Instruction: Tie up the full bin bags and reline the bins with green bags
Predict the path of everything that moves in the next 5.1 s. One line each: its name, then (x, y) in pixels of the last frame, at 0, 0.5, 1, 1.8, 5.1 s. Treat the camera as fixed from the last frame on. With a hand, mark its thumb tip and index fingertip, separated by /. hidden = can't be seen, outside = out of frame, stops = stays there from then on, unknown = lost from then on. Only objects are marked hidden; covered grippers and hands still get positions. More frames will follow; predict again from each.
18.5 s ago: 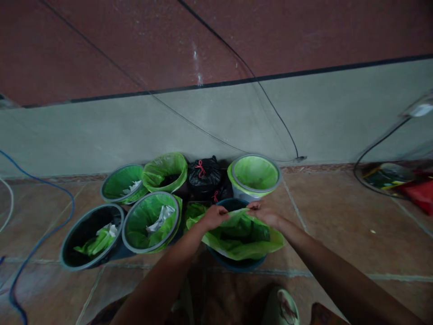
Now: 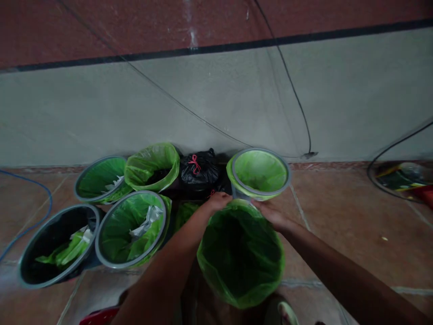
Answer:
green bin bag: (241, 253) (242, 255) (243, 258) (262, 256) (250, 248)
dark blue plastic bin: (241, 259) (242, 259) (242, 262) (261, 260) (249, 254)
left hand: (232, 198)/(233, 202) (226, 204)/(230, 203) (229, 210)/(233, 207) (228, 223)/(219, 208) unknown
right hand: (251, 200)/(247, 204) (249, 207)/(249, 211) (250, 215)/(244, 208) (277, 205)/(266, 209) (265, 222)/(262, 221)

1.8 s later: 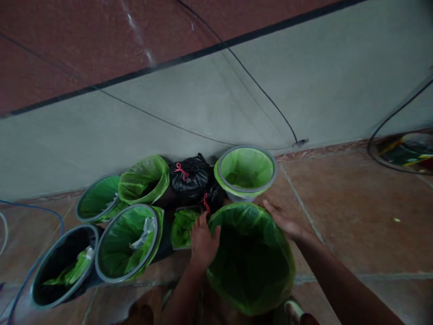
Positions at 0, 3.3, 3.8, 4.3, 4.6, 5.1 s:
green bin bag: (250, 257) (242, 250) (246, 249) (242, 249) stops
dark blue plastic bin: (249, 262) (241, 256) (245, 256) (242, 255) stops
right hand: (262, 203)/(256, 207) (256, 222)/(255, 220) (279, 208)/(272, 217) (265, 215)/(261, 221) (277, 214)/(278, 214) (267, 229)/(265, 226)

